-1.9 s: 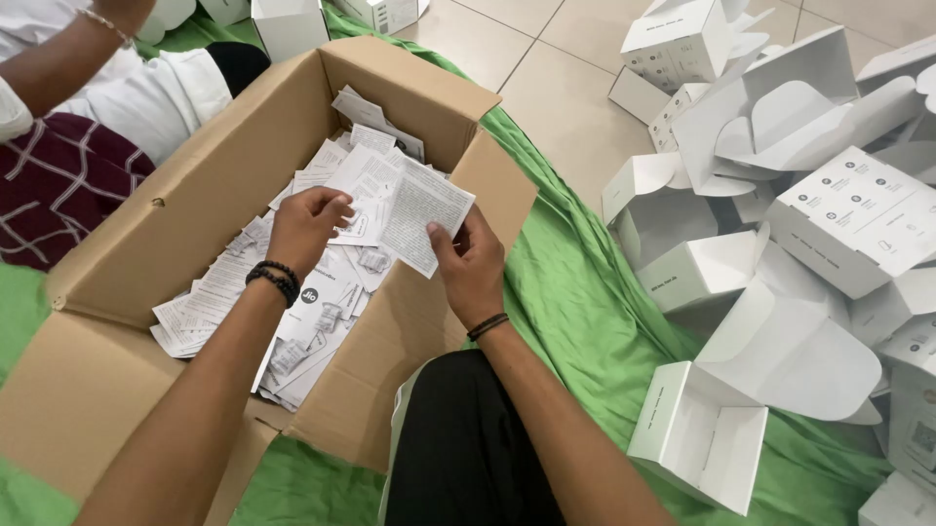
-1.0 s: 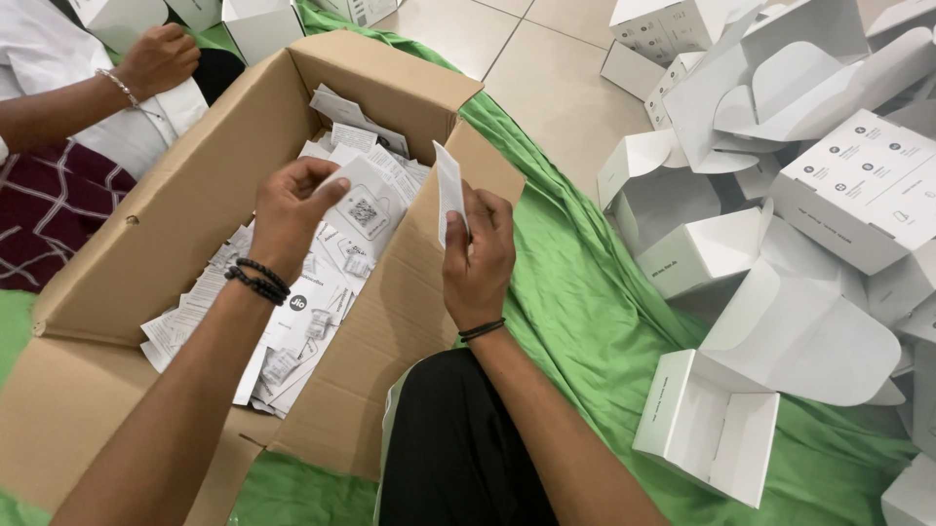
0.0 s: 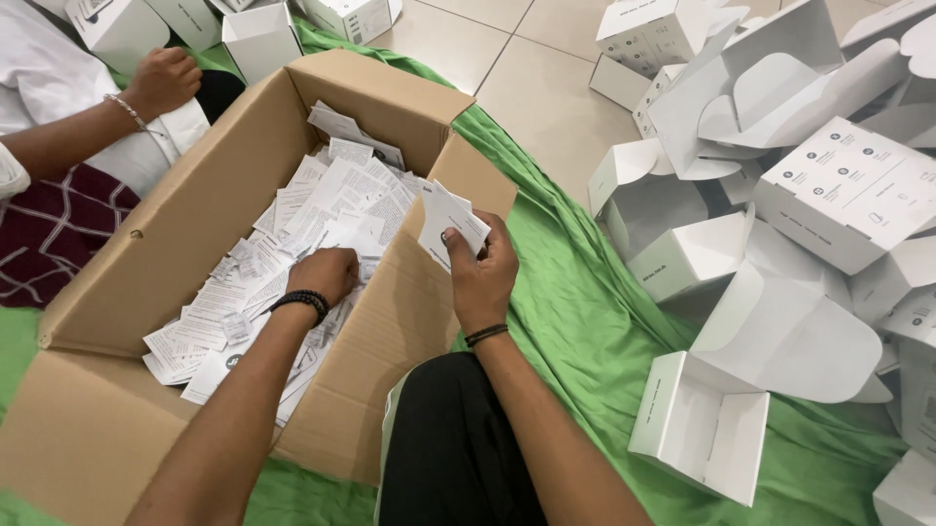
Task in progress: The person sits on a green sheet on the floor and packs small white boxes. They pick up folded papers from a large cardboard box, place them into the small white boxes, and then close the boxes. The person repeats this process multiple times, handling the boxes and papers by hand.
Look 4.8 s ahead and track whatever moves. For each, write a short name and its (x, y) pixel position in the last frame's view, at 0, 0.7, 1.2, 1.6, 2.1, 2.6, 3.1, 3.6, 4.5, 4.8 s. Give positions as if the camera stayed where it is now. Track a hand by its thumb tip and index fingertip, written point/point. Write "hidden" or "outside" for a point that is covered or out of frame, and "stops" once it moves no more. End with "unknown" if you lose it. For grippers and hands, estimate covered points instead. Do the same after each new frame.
bunch of folded paper leaflets: (450, 225) (531, 270) (602, 281) (676, 314) (698, 397) (695, 464) stops
white slotted cardboard insert: hidden hidden hidden hidden hidden hidden outside outside outside (722, 443)
left hand: (349, 277)/(350, 276) (337, 276)/(331, 259) (362, 192)/(343, 186) (652, 302)/(651, 296) (672, 356)/(662, 330) (863, 512)/(891, 489) outside outside outside/(833, 510) (700, 418)/(727, 393)
right hand: (451, 230)/(461, 218) (538, 261)/(546, 253) (609, 270)/(618, 262) (691, 308)/(699, 280) (708, 394)/(736, 365) (885, 494)/(924, 467) outside outside outside outside

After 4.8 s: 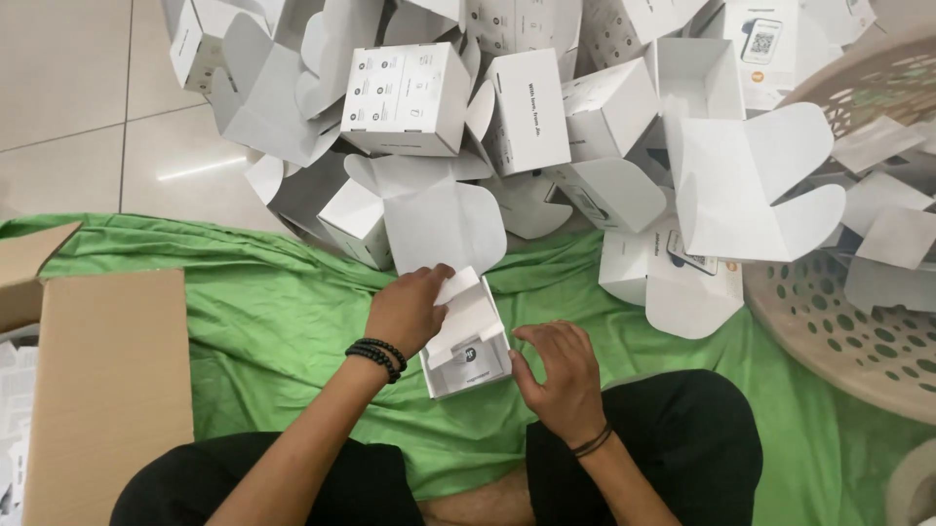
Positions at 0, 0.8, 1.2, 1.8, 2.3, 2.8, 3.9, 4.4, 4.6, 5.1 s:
white folded cardboard insert with round notch: (895, 237) (895, 237) (901, 219) outside (604, 259) (426, 294) (451, 297) (442, 307) stops
left hand: (443, 308)/(447, 275) (610, 310)/(619, 292) (808, 328)/(819, 306) (768, 313)/(771, 296) (498, 189)/(515, 173) (454, 325)/(437, 268) (426, 344)/(408, 270) (415, 347)/(401, 285) (415, 352)/(400, 291) (429, 352)/(410, 274)
right hand: (516, 354)/(520, 335) (646, 317)/(654, 304) (843, 236)/(905, 222) (935, 312)/outside (621, 344)/(708, 247) (430, 355)/(460, 263) (493, 258)/(473, 261) (476, 280)/(465, 270) (477, 280)/(467, 274) (475, 284)/(474, 267)

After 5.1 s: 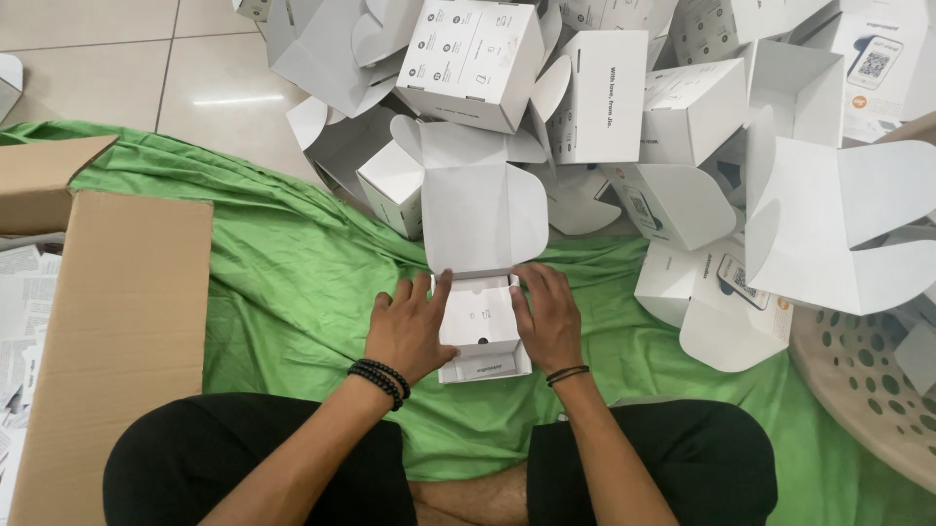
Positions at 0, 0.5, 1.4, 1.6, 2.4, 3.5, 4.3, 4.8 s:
small white box with lid: (480, 310) (480, 304) (488, 354) (487, 349) (478, 357) (161, 40) hidden hidden
white folded cardboard insert with round notch: (478, 317) (475, 301) (484, 350) (484, 350) hidden hidden hidden hidden
small white box with lid: (392, 188) (392, 188) (392, 188) (392, 188) (392, 188) (392, 188) (392, 188) (411, 152)
left hand: (452, 353)/(447, 269) (437, 307)/(427, 309) (412, 259)/(451, 301) (417, 259)/(450, 295) (468, 325)/(433, 283) (242, 471)/(239, 456) (328, 190)/(307, 160) (422, 198)/(388, 166)
right hand: (514, 291)/(516, 273) (503, 307)/(520, 278) (562, 280)/(530, 281) (555, 278)/(520, 287) (508, 321)/(520, 292) (226, 33)/(241, 54) (338, 141)/(340, 122) (543, 242)/(534, 235)

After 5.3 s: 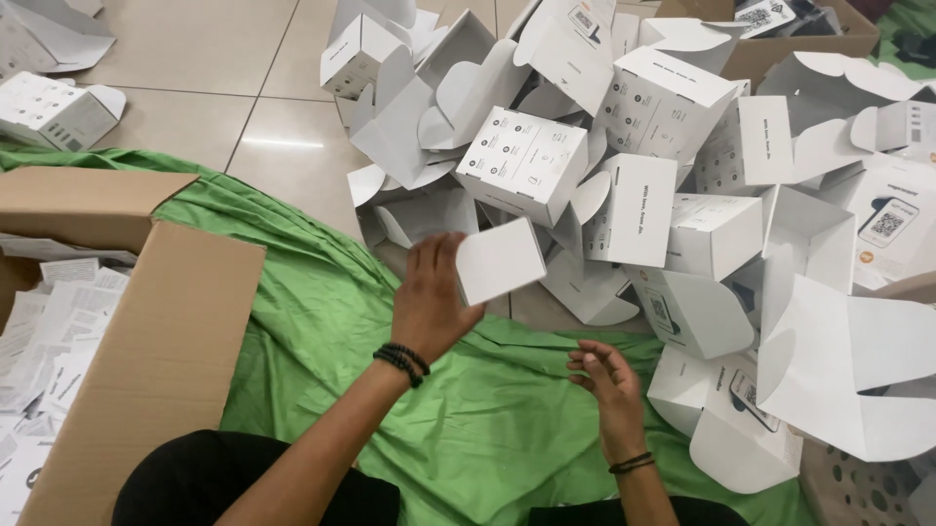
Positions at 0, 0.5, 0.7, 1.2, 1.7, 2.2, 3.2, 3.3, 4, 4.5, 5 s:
small white box with lid: (499, 262) (491, 366) (471, 388) (488, 402) (491, 401) (508, 396) stops
bunch of paper leaflets with QR code card: (110, 384) (110, 384) (110, 384) (110, 384) (110, 384) (110, 384) (110, 384) (110, 384) (57, 360) (94, 356) (145, 319)
left hand: (479, 305)/(451, 238) (480, 455)/(488, 403) (476, 449)/(452, 445) (467, 428)/(463, 412) (480, 429)/(479, 408) (483, 424)/(482, 400) (118, 335)/(110, 317) (118, 380)/(86, 354) (29, 361)/(24, 352) (34, 329)/(68, 321) (132, 401)/(100, 375)
right hand: (590, 355)/(581, 343) (544, 381)/(535, 362) (510, 437)/(527, 377) (509, 453)/(544, 393) (509, 437)/(557, 379) (514, 432)/(551, 380) (160, 350)/(147, 314) (99, 367)/(92, 337) (138, 380)/(135, 354) (118, 373)/(138, 333) (162, 325)/(183, 319)

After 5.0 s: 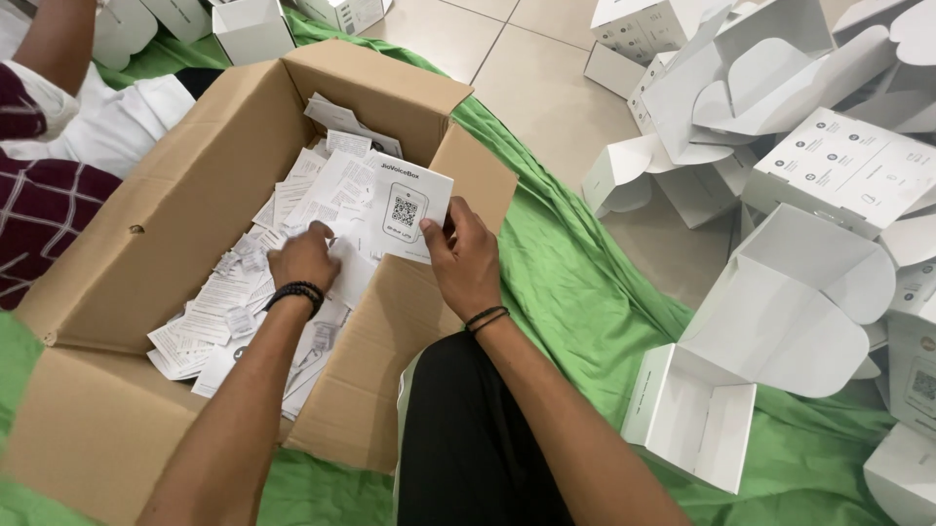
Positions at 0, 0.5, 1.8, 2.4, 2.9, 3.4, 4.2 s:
bunch of paper leaflets with QR code card: (407, 212) (418, 206) (565, 283) (674, 430) stops
left hand: (341, 275)/(324, 244) (357, 215)/(362, 223) (566, 305)/(576, 279) (923, 525)/(923, 503) outside outside outside
right hand: (424, 222)/(438, 223) (434, 212)/(430, 193) (587, 295)/(586, 263) (843, 492)/(902, 467) outside outside outside

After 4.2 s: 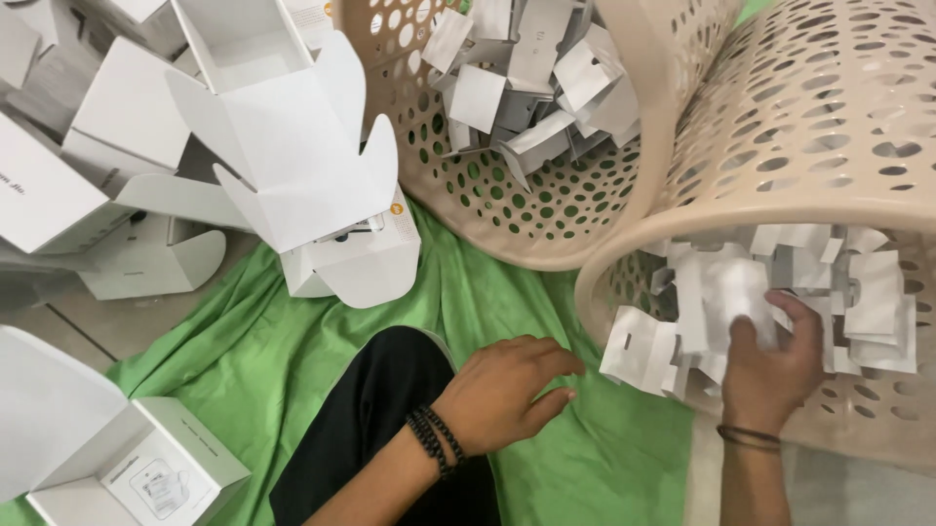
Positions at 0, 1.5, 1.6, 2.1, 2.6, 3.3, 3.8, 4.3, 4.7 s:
white slotted cardboard insert: (724, 304) (130, 490) (142, 489) (119, 476) stops
white folded cardboard insert with round notch: (483, 164) (483, 164) (483, 164) (483, 164) (471, 165) (317, 386) outside (113, 515) (138, 506)
left hand: (568, 395)/(577, 370) (94, 484)/(85, 463) (99, 487)/(101, 474) (270, 370)/(257, 368) (447, 302)/(439, 294) (243, 403)/(228, 331) outside outside/(38, 503) outside/(69, 497)
right hand: (731, 324)/(761, 298) (187, 506)/(153, 486) (193, 498)/(159, 482) (333, 295)/(335, 280) (483, 190)/(505, 165) (321, 470)/(308, 426) (105, 480)/(114, 394) (159, 475)/(133, 417) (193, 476)/(130, 432)

